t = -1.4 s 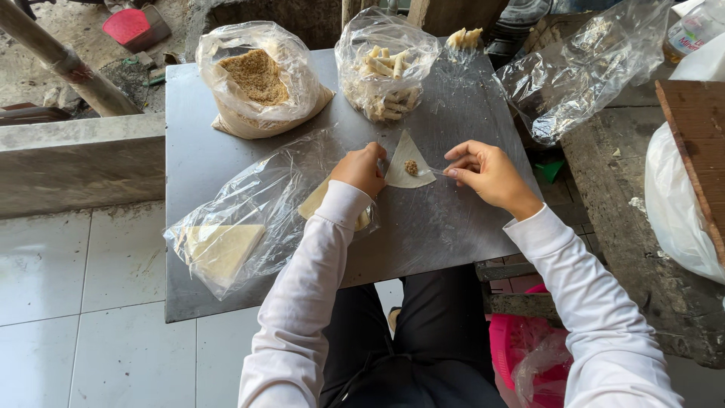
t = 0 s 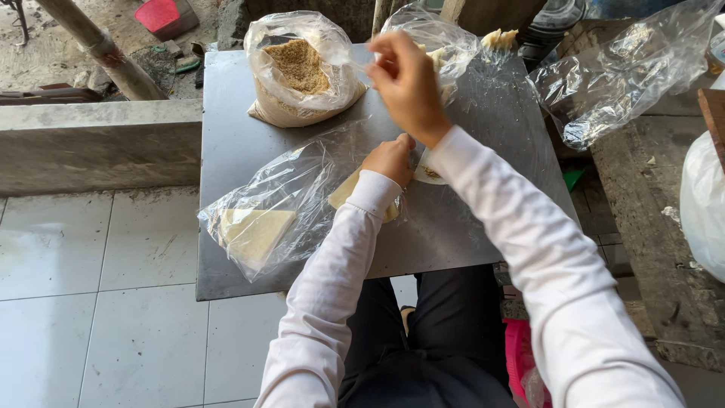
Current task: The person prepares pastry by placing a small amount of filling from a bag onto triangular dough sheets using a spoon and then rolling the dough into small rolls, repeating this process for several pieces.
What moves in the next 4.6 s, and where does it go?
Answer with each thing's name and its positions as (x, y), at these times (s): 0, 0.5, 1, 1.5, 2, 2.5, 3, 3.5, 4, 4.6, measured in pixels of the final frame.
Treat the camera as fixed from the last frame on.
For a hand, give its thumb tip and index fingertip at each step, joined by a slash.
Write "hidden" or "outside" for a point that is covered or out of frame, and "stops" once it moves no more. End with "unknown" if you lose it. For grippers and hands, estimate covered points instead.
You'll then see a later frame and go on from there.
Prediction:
triangular dough sheet with filling: (427, 171) (427, 171) (437, 163) stops
left hand: (407, 166)/(409, 146) (405, 164)/(411, 148) (418, 171)/(415, 147) (406, 166)/(415, 144) (424, 161)/(423, 144) (430, 169)/(431, 145) (432, 169)/(434, 147) (430, 180)/(434, 152) (330, 88)/(266, 82) (219, 98)/(210, 106)
right hand: (366, 65)/(370, 49) (468, 112)/(478, 82) (463, 173)/(467, 153) (469, 174)/(466, 154) (462, 168)/(464, 156) (454, 167)/(456, 156) (450, 169)/(451, 156) (448, 168)/(445, 151) (452, 166)/(456, 141) (453, 169)/(454, 142)

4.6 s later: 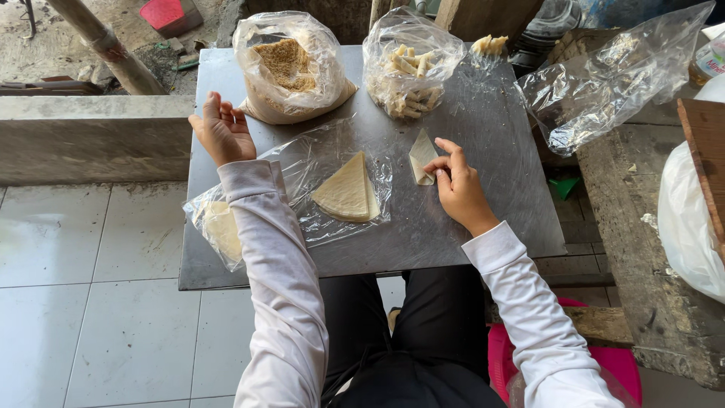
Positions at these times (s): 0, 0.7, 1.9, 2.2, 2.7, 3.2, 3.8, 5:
triangular dough sheet with filling: (423, 159) (422, 157) (420, 158) (421, 155) (424, 153) (420, 156) (420, 147) (421, 144)
left hand: (210, 94)/(203, 102) (220, 94)/(189, 113) (404, 155)/(417, 133) (411, 181)/(425, 159) (418, 172)/(420, 148) (416, 164)/(415, 143) (418, 158)/(408, 144) (416, 156)/(413, 136)
right hand: (438, 169)/(439, 142) (438, 167)/(437, 142) (440, 168)/(436, 139) (440, 169)/(439, 136) (429, 171)/(439, 136) (424, 166)/(427, 137) (425, 158)/(435, 133) (428, 159)/(428, 133)

